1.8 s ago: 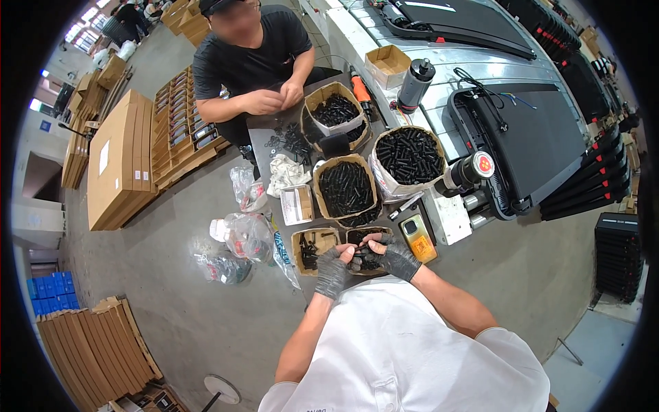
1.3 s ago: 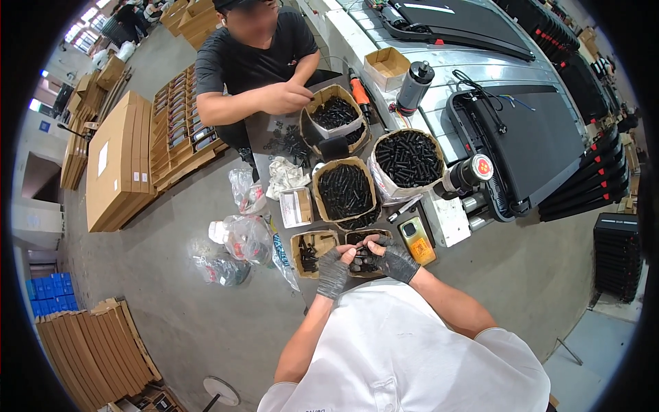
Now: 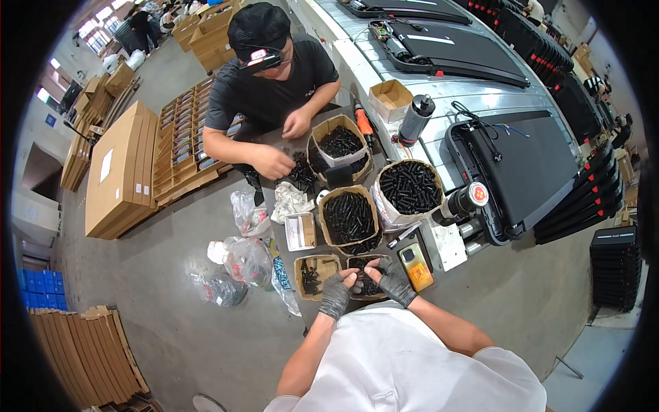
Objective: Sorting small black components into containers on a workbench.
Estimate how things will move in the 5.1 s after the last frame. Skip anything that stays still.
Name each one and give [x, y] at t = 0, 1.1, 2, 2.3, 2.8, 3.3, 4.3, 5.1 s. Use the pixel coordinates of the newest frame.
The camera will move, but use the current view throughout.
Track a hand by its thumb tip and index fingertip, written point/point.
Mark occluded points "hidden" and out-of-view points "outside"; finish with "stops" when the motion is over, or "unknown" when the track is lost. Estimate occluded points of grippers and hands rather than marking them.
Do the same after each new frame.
left hand: [355, 275]/[359, 271] [366, 274]/[364, 268] [353, 267]/[351, 262] [327, 246]/[327, 245] [329, 238]/[327, 230] [327, 237]/[320, 234] [325, 223]/[319, 225] [359, 276]/[356, 272]
right hand: [367, 270]/[368, 267] [370, 273]/[369, 268] [375, 271]/[378, 269] [375, 271]/[378, 270] [370, 273]/[372, 272] [372, 269]/[375, 268] [374, 266]/[376, 266] [386, 263]/[372, 264]

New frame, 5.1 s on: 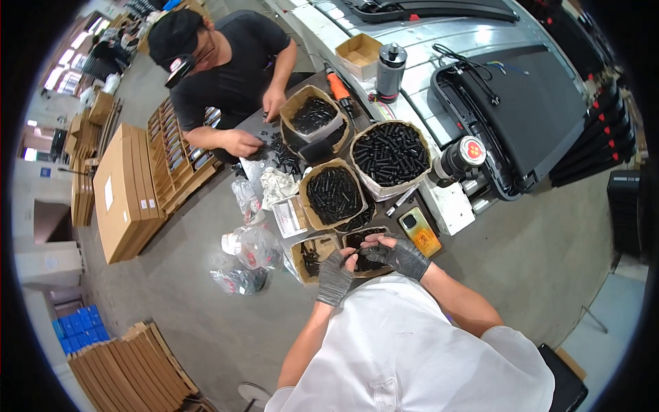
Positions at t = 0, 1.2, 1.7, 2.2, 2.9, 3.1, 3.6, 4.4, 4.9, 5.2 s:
small black bolt: [355, 251] hidden hidden hidden [348, 268] [348, 269] [350, 269] [355, 268] [358, 262] [364, 264]
left hand: [354, 256]/[352, 252] [340, 287]/[337, 282] [343, 288]/[341, 283] [342, 288]/[339, 282] [348, 273]/[346, 268] [346, 274]/[344, 269] [340, 287]/[338, 282] [352, 274]/[350, 268] [355, 269]/[355, 263] [360, 272]/[359, 265]
right hand: [380, 239]/[367, 240] [380, 248]/[376, 246] [379, 248]/[377, 245] [378, 251]/[379, 250] [384, 247]/[384, 244] [382, 246]/[375, 239] [382, 258]/[380, 257] [382, 254]/[379, 250] [371, 255]/[368, 253] [371, 251]/[370, 249]

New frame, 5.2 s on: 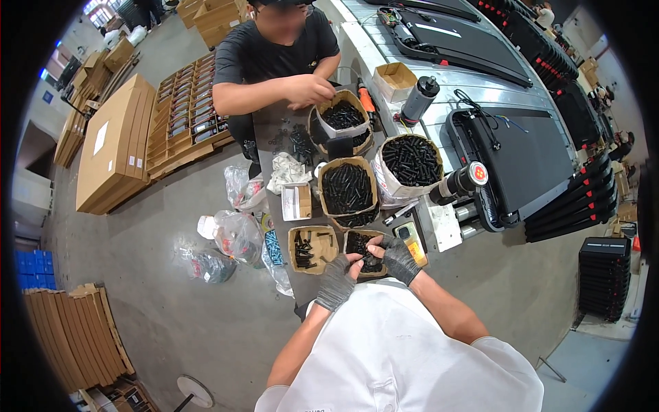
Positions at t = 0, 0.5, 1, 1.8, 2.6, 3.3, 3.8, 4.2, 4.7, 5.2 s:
small black bolt: [364, 257] [361, 257] [359, 254] [357, 249] [357, 247] [360, 245] hidden hidden hidden hidden
left hand: [360, 263]/[358, 258] [358, 262]/[356, 257] [356, 259]/[354, 254] [354, 255]/[352, 250] [352, 252]/[352, 249] [358, 253]/[356, 243] [302, 267]/[300, 261] [323, 264]/[324, 257] [322, 250]/[328, 243] [315, 253]/[311, 249]
right hand: [370, 248]/[368, 247] [371, 245]/[366, 243] [373, 243]/[365, 242] [367, 243]/[362, 242] [366, 247]/[363, 242] [364, 243]/[364, 238] [352, 197]/[353, 192] [357, 203]/[355, 196] [387, 262]/[389, 259] [371, 259]/[366, 245]

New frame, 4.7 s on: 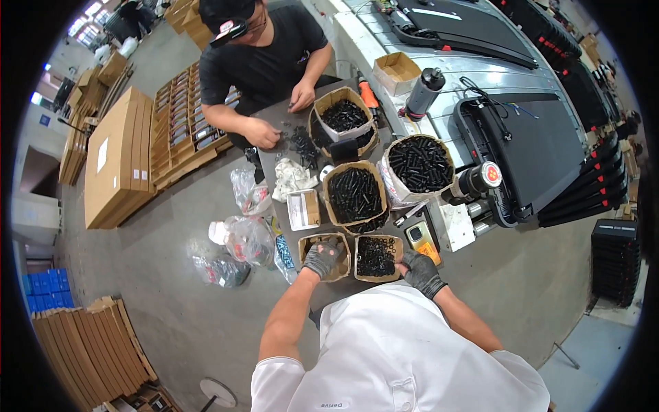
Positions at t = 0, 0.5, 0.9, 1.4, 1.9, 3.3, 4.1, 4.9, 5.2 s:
left hand: [332, 254]/[338, 246] [325, 259]/[321, 254] [328, 289]/[324, 288] [330, 298]/[326, 296] [337, 301]/[332, 299] [363, 267]/[360, 261] [362, 260]/[362, 255] [360, 266]/[363, 264] [363, 266]/[364, 264]
right hand: [398, 266]/[400, 262] [382, 261]/[377, 248] [369, 261]/[362, 243] [390, 248]/[376, 235] [377, 253]/[372, 247] [379, 257]/[373, 256] [371, 268]/[370, 262] [388, 259]/[379, 252] [386, 256]/[383, 255]

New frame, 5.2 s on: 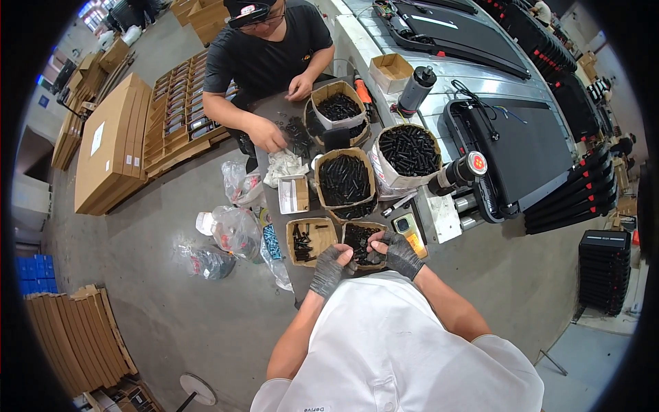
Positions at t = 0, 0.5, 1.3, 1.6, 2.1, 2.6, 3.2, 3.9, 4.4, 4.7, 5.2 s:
small black bolt: [353, 249] [356, 248] [355, 243] [356, 242] [356, 243] [350, 246] [335, 251] [337, 248] [343, 243] [347, 243] [351, 245]
left hand: [351, 251]/[352, 251] [353, 251]/[354, 251] [353, 246]/[352, 247] [353, 244]/[352, 245] [353, 247]/[353, 247] [347, 248]/[347, 247] [332, 255]/[331, 254] [334, 252]/[334, 251] [341, 245]/[340, 242] [344, 244]/[342, 243] [347, 247]/[345, 244]
right hand: [374, 243]/[371, 242] [376, 240]/[374, 239] [372, 240]/[365, 228] [372, 240]/[366, 227] [367, 241]/[361, 235] [355, 251]/[351, 241] [364, 244]/[363, 238] [366, 244]/[365, 240] [365, 251]/[361, 248] stops

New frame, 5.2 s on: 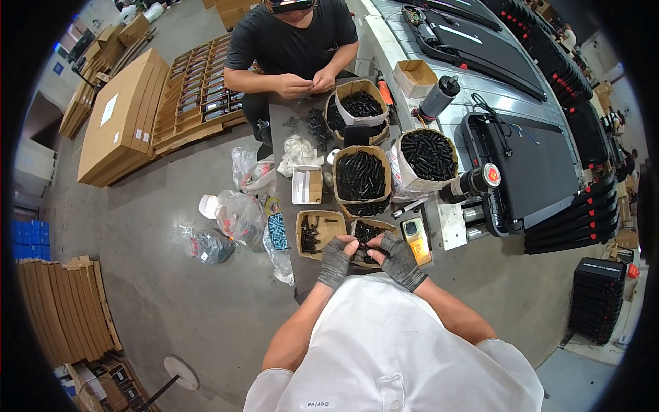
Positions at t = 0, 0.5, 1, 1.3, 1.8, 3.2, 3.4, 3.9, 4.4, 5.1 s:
left hand: [356, 243]/[354, 240] [360, 243]/[359, 240] [368, 250]/[366, 234] [367, 249]/[366, 237] [320, 240]/[319, 234] [323, 225]/[318, 223] [326, 222]/[320, 221] [331, 218]/[322, 219] [332, 225]/[324, 221] [329, 232]/[327, 225]
right hand: [371, 252]/[371, 244] [372, 245]/[373, 235] [378, 242]/[377, 234] [375, 242]/[374, 235] [376, 181]/[373, 177] [392, 254]/[393, 249] [389, 250]/[388, 244] [364, 250]/[364, 239] [375, 245]/[368, 244] [385, 243]/[372, 238]

